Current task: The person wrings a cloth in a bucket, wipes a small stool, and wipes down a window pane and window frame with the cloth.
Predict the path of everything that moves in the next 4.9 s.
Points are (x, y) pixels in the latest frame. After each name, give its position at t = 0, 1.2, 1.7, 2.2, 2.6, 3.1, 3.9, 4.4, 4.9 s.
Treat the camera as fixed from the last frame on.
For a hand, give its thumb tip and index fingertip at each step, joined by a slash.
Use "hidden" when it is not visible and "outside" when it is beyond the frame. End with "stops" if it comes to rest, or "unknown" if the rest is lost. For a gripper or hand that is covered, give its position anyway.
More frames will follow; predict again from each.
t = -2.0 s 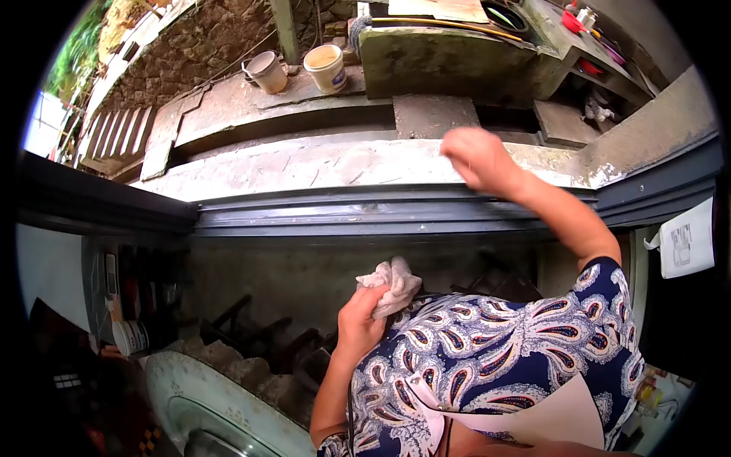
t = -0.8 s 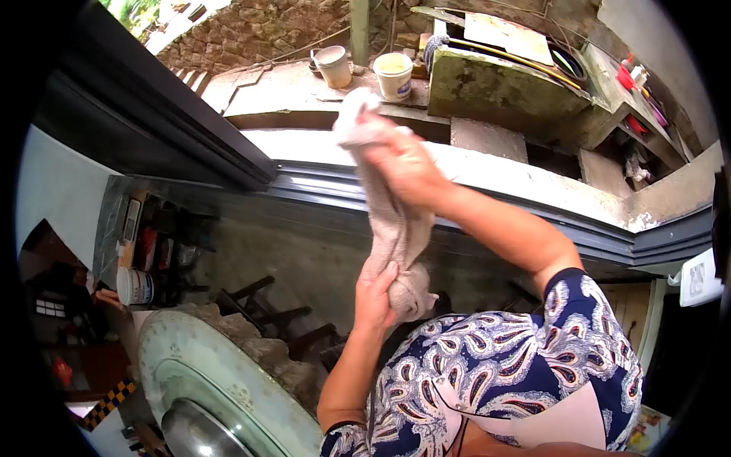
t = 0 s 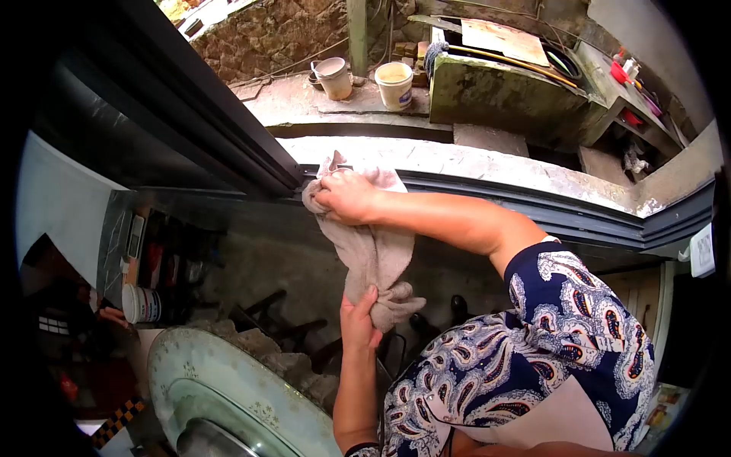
beige cleaning cloth: (370, 242) (583, 234) (600, 247) (505, 243) (557, 247) (618, 249) (545, 245) (520, 214) (548, 235)
left hand: (378, 286)/(372, 264) (567, 301)/(566, 279) (575, 290)/(575, 271) (498, 282)/(490, 260) (545, 286)/(542, 264) (596, 285)/(600, 268) (536, 295)/(532, 273) (526, 275)/(518, 247) (538, 287)/(522, 246)
right hand: (331, 212)/(323, 201) (601, 186)/(597, 175) (611, 237)/(616, 223) (500, 215)/(503, 206) (564, 222)/(554, 212) (636, 232)/(633, 221) (554, 220)/(551, 212) (530, 163)/(528, 155) (557, 262)/(555, 251)

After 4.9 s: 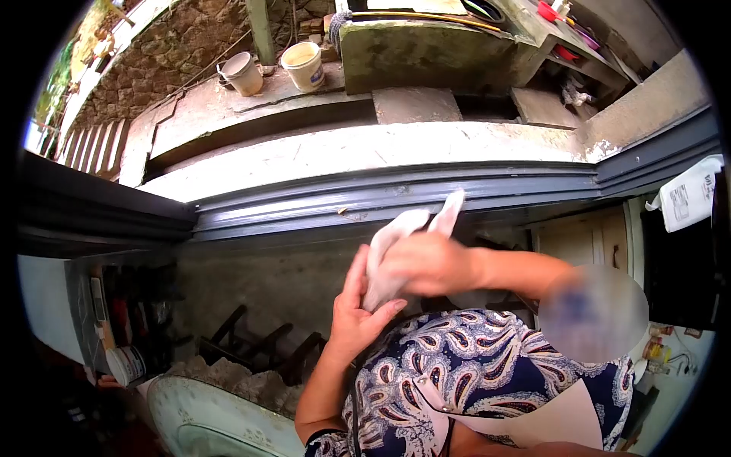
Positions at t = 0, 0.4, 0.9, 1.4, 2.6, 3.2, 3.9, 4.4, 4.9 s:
beige cleaning cloth: (396, 238) (381, 308) (376, 313) (382, 304) (377, 307) (378, 308) (382, 315) (383, 311) (389, 307)
left hand: (398, 299)/(367, 254) (379, 328)/(371, 307) (376, 333)/(363, 316) (377, 330)/(365, 312) (375, 332)/(364, 314) (379, 333)/(366, 317) (382, 338)/(370, 322) (381, 334)/(373, 316) (384, 330)/(378, 311)
right hand: (407, 273)/(394, 264) (403, 209)/(372, 208) (381, 213)/(376, 208) (388, 119)/(375, 115) (368, 219)/(355, 218) (346, 226)/(341, 219) (334, 133)/(331, 129) (347, 216)/(350, 211) (365, 211)/(367, 202)

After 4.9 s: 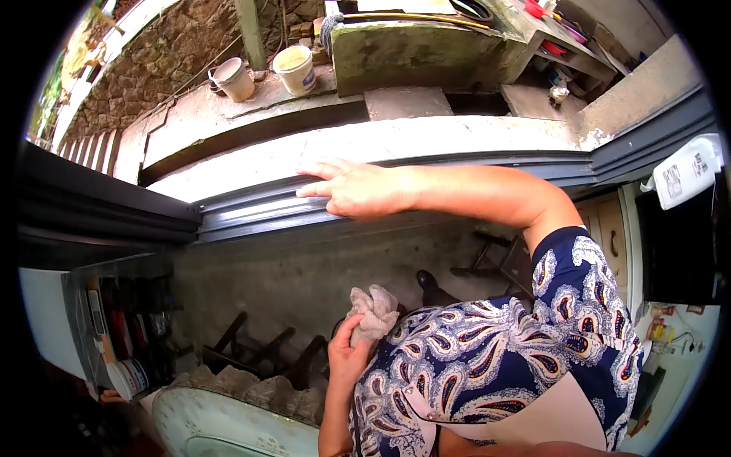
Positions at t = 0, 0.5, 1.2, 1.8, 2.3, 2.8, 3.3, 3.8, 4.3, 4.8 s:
beige cleaning cloth: (373, 312) (376, 315) (431, 269) (590, 188) (580, 186) (518, 199) (365, 245) (157, 341) (107, 329) (95, 358)
left hand: (369, 335)/(363, 316) (368, 340)/(359, 321) (418, 295)/(411, 272) (559, 233)/(560, 208) (560, 229)/(564, 209) (491, 240)/(483, 206) (333, 302)/(315, 271) (182, 361)/(168, 346) (137, 334)/(136, 329) (104, 370)/(102, 369)
right hand: (343, 214)/(345, 206) (370, 214)/(365, 205) (461, 266)/(449, 242) (606, 173)/(610, 160) (585, 160)/(590, 159) (541, 166)/(541, 160) (406, 185)/(403, 176) (138, 324)/(133, 323) (80, 327)/(80, 327) (79, 348)/(80, 349)

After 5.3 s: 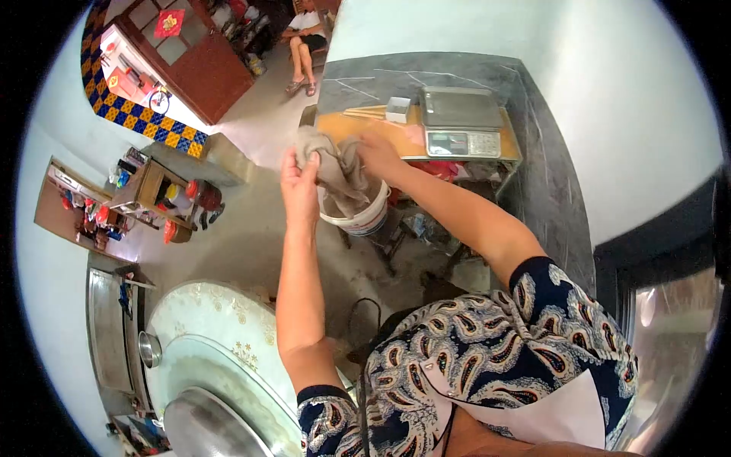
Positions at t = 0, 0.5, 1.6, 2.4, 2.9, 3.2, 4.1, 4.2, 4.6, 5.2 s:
beige cleaning cloth: (337, 169) (336, 198) (343, 199) (363, 220) (349, 191) (344, 176) (351, 194) (349, 196) (354, 201) (342, 191)
left hand: (317, 157)/(310, 144) (336, 208)/(332, 205) (346, 221)/(335, 215) (369, 233)/(367, 234) (352, 217)/(343, 213) (352, 198)/(335, 190) (341, 205)/(338, 209) (330, 203)/(341, 209) (366, 206)/(351, 200) (348, 200)/(325, 204)
right hand: (354, 148)/(349, 141) (344, 197)/(340, 196) (347, 187)/(340, 185) (368, 215)/(365, 218) (349, 179)/(342, 182) (342, 148)/(329, 153) (344, 165)/(338, 182) (338, 167)/(334, 182) (340, 200)/(335, 192) (342, 174)/(339, 174)

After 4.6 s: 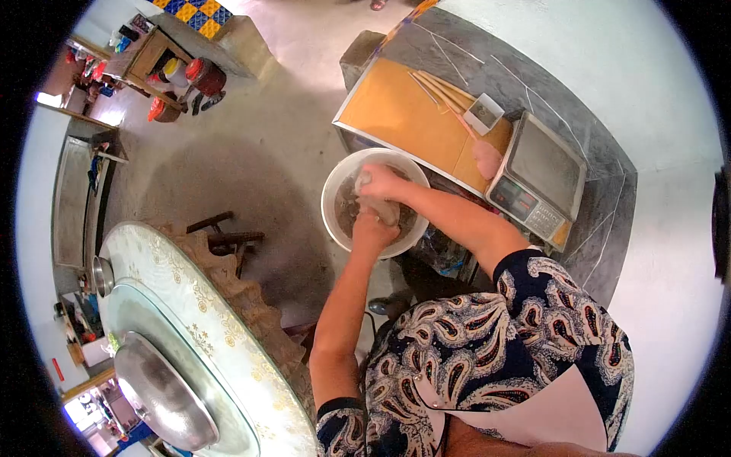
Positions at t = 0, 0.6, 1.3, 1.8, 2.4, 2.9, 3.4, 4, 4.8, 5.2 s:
beige cleaning cloth: (379, 206) (374, 206) (385, 210) (375, 204) (380, 210) (390, 212) (371, 272) (311, 442) outside outside
left hand: (394, 230)/(377, 205) (375, 224)/(340, 202) (392, 217)/(384, 192) (415, 224)/(416, 215) (419, 215)/(415, 207) (423, 224)/(421, 215) (372, 307)/(359, 288) (352, 447)/(340, 440) outside outside
right hand: (362, 192)/(359, 172) (385, 188)/(380, 179) (379, 182)/(367, 194) (354, 208)/(359, 211) (352, 220)/(354, 221) (360, 213)/(364, 213) (392, 260)/(367, 229) (308, 454)/(284, 443) outside outside

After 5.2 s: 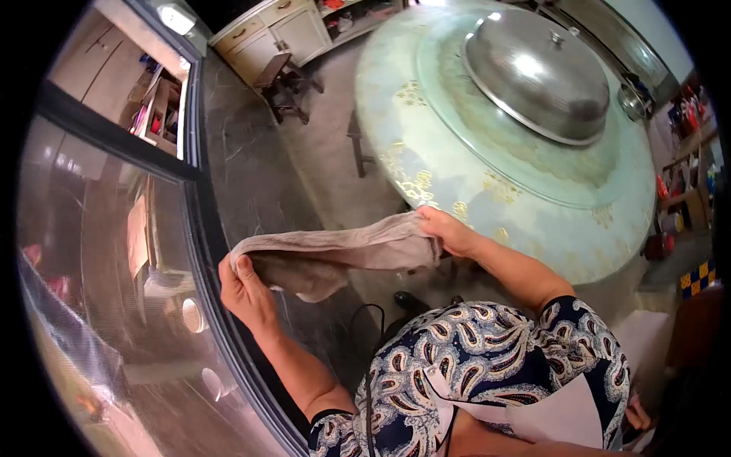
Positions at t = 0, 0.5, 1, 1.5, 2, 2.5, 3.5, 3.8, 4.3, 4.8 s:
beige cleaning cloth: (333, 254) (349, 204) (329, 215) (216, 279) (252, 317) (170, 191) (216, 65) (199, 103) (210, 117) (216, 220)
left hand: (239, 256)/(247, 253) (287, 225)/(293, 224) (372, 266)/(359, 241) (326, 332)/(311, 317) (311, 340)/(295, 329) (298, 365)/(282, 357) (290, 355)/(275, 345) (266, 291)/(254, 285) (258, 272)/(247, 263) (264, 283)/(252, 276)
right hand: (418, 241)/(416, 238) (388, 162)/(364, 157) (344, 188)/(330, 202) (253, 313)/(230, 314) (284, 328)/(245, 325) (170, 192)/(163, 186) (205, 92)/(202, 79) (201, 129)/(189, 109) (208, 141)/(205, 132) (235, 255)/(236, 246)

